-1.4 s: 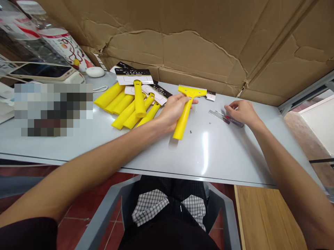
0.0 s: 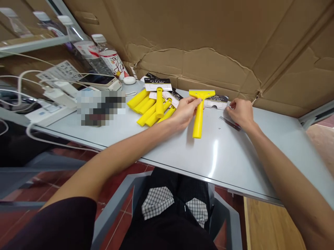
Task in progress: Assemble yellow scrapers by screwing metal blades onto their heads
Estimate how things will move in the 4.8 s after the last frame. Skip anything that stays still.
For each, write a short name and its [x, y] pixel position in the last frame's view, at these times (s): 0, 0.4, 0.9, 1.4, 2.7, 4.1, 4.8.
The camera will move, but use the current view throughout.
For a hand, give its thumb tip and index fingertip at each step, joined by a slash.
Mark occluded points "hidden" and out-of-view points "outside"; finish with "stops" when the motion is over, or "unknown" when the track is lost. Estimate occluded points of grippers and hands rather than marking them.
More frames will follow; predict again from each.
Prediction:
yellow scraper: [200, 111] [198, 109] [195, 104] [187, 90] [184, 92] [195, 101] [199, 99]
black and white cardboard sleeve: [216, 102] [213, 104] [209, 98] [209, 119] [204, 125] [209, 125] [214, 123]
left hand: [201, 99]/[202, 101] [199, 97]/[199, 99] [195, 91]/[196, 93] [184, 79]/[183, 80] [180, 82]/[177, 77] [193, 94]/[190, 92] [198, 94]/[186, 82]
right hand: [229, 108]/[228, 107] [215, 110]/[224, 107] [218, 103]/[221, 106] [225, 118]/[225, 106] [212, 122]/[211, 124] [209, 124]/[209, 127] [215, 117]/[216, 123]

